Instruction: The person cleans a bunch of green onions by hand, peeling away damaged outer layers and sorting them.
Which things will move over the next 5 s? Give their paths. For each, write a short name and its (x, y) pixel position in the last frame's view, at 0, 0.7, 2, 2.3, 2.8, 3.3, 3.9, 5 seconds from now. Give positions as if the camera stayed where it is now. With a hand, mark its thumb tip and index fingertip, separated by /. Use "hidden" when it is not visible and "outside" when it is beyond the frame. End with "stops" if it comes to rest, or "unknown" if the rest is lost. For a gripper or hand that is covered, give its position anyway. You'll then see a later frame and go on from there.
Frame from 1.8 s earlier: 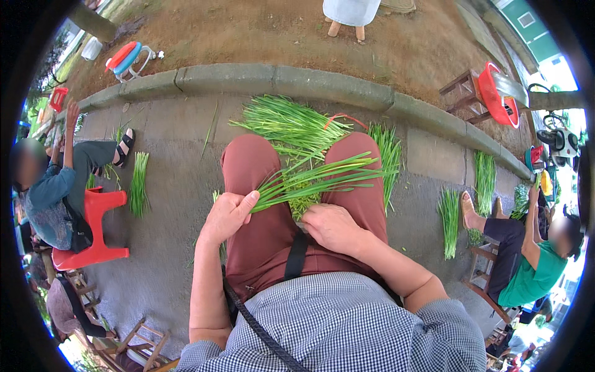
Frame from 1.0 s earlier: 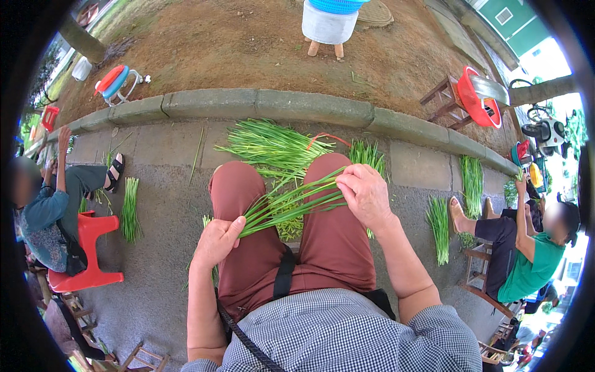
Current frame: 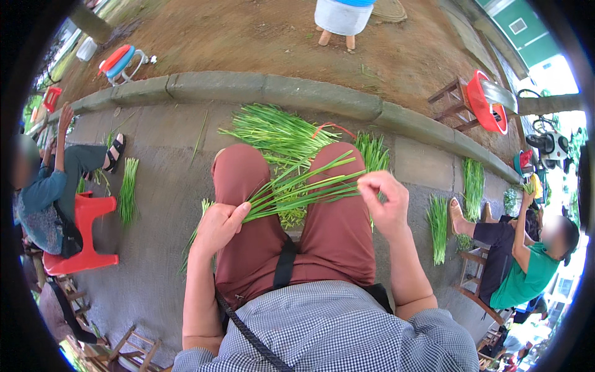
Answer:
right hand: (360, 188)/(360, 181) (338, 193)/(338, 187) (350, 204)/(353, 203) (353, 198)/(355, 198) (324, 223)/(322, 217) (345, 183)/(346, 180) (359, 169)/(361, 168) (325, 206)/(326, 200)

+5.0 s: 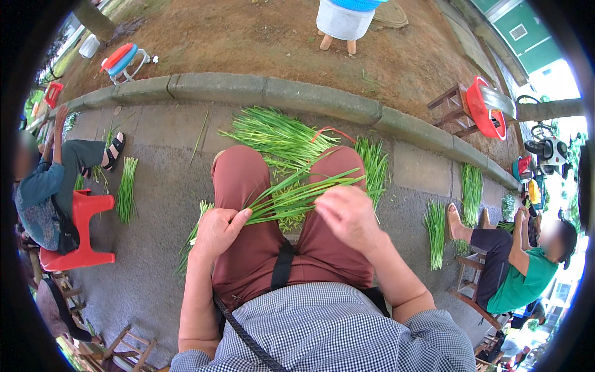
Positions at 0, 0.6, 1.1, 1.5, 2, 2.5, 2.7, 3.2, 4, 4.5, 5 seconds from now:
right hand: (323, 209)/(323, 203) (350, 182)/(352, 181) (352, 185)/(351, 179) (328, 208)/(328, 203) (338, 183)/(339, 177) (353, 182)/(354, 183) (363, 177)/(362, 177) (323, 217)/(318, 211) (331, 195)/(331, 187) (331, 192)/(334, 190) (340, 198)/(342, 197)

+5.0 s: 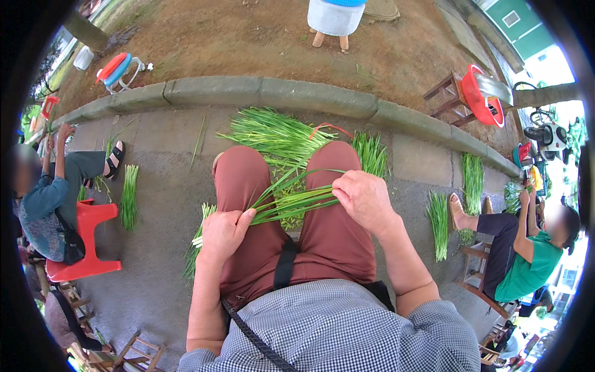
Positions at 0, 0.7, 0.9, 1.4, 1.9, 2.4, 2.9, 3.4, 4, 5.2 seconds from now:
right hand: (338, 192)/(340, 191) (350, 175)/(349, 174) (327, 218)/(323, 210) (327, 180)/(326, 174) (327, 176)/(329, 175) (339, 173)/(340, 173) (309, 234)/(307, 228) (318, 179)/(319, 177) (318, 185)/(321, 183) (313, 180)/(314, 173)

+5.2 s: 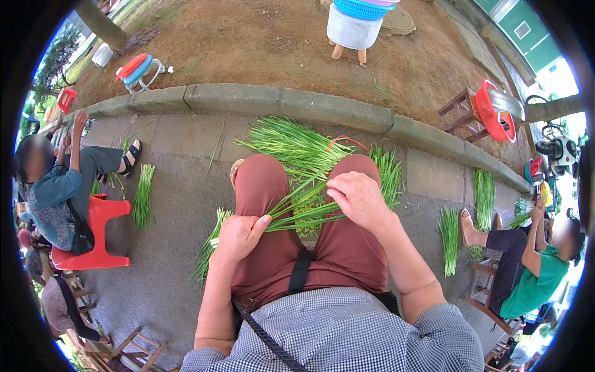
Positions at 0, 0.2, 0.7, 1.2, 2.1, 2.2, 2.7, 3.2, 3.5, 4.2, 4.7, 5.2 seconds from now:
right hand: (331, 192)/(332, 185) (328, 192)/(328, 182) (330, 198)/(331, 195) (333, 192)/(336, 189) (323, 236)/(325, 234) (326, 223)/(329, 221) (322, 198)/(321, 195) (328, 188)/(330, 187) (350, 180)/(349, 174) (360, 185)/(360, 177) (355, 169)/(352, 160) (353, 171)/(354, 167)

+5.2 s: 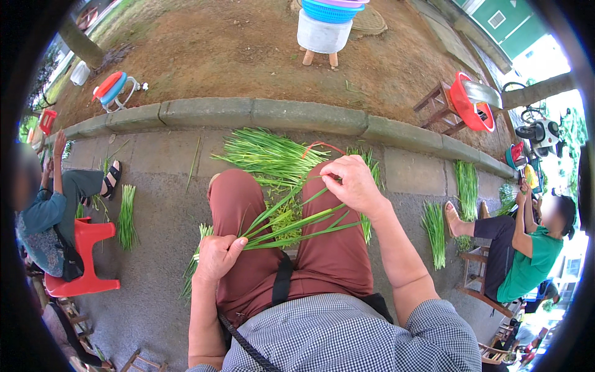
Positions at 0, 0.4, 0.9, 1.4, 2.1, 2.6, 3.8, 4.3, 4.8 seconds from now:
right hand: (326, 178)/(327, 174) (333, 158)/(331, 161) (294, 261)/(289, 255) (320, 195)/(320, 192) (327, 206)/(325, 198) (325, 201)/(327, 199) (319, 210)/(317, 204) (312, 212)/(312, 209) (315, 206)/(316, 203)

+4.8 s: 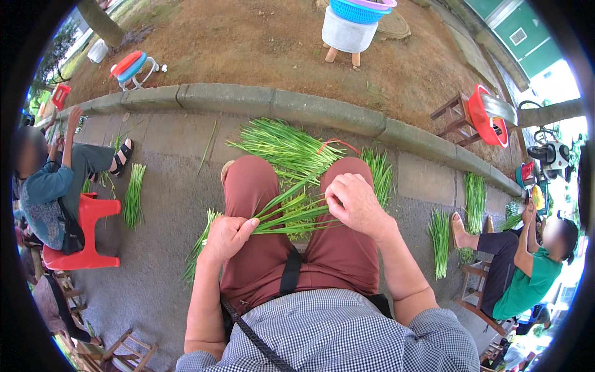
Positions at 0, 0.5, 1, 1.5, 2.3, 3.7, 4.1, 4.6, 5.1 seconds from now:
bunch of green onions: (292, 213) (268, 190) (199, 152) (177, 154) (295, 192) (289, 205) (274, 199) (256, 200) (240, 183)
left hand: (256, 220)/(243, 236) (230, 206)/(228, 229) (199, 182)/(208, 187) (182, 169)/(191, 175) (242, 220)/(240, 216) (234, 218)/(237, 210) (216, 216)/(220, 207) (211, 215)/(214, 208) (225, 213)/(225, 214)
right hand: (332, 200)/(332, 196) (353, 180)/(355, 177) (309, 211)/(309, 205) (311, 208)/(311, 205) (268, 195)/(263, 194) (357, 197)/(355, 189) (355, 202)/(353, 200) (347, 187)/(350, 165) (327, 195)/(324, 195)

